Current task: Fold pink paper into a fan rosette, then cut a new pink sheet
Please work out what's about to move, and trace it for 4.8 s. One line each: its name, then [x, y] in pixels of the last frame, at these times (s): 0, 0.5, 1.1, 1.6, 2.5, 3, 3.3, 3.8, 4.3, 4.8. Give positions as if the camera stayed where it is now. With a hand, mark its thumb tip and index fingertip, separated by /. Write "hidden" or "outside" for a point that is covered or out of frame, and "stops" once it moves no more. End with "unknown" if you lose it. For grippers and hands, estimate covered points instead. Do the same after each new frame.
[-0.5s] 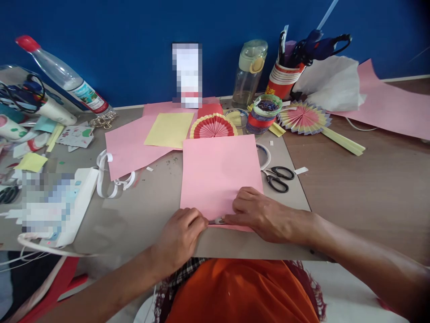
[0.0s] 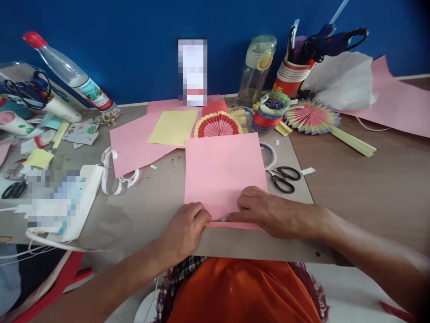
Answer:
square pink paper sheet: [224, 178] [231, 184] [225, 185] [221, 179] [222, 171] [231, 154] [231, 155] [231, 155] [230, 156] [227, 159]
slim craft knife: [226, 219] [264, 214] [213, 218] [210, 209] [207, 205] [210, 183] [211, 188] [212, 190] [211, 192] [212, 194]
left hand: [205, 219]/[207, 227] [205, 224]/[208, 231] [195, 239]/[205, 237] [189, 229]/[199, 226] [194, 224]/[203, 219] [201, 201]/[207, 197] [196, 210]/[206, 199] [192, 205]/[201, 196] [193, 202]/[199, 199] [192, 208]/[200, 203]
right hand: [251, 214]/[228, 220] [290, 206]/[266, 206] [237, 221]/[216, 218] [232, 210]/[213, 209] [226, 205]/[208, 203] [230, 185]/[214, 183] [230, 189]/[213, 187] [231, 190]/[214, 189] [231, 191]/[214, 193] [230, 194]/[215, 195]

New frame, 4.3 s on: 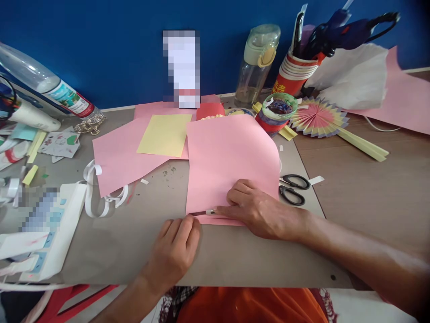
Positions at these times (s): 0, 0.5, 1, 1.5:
left hand: [191, 226]/[198, 221] [190, 233]/[199, 226] [190, 237]/[201, 225] [192, 230]/[200, 225]

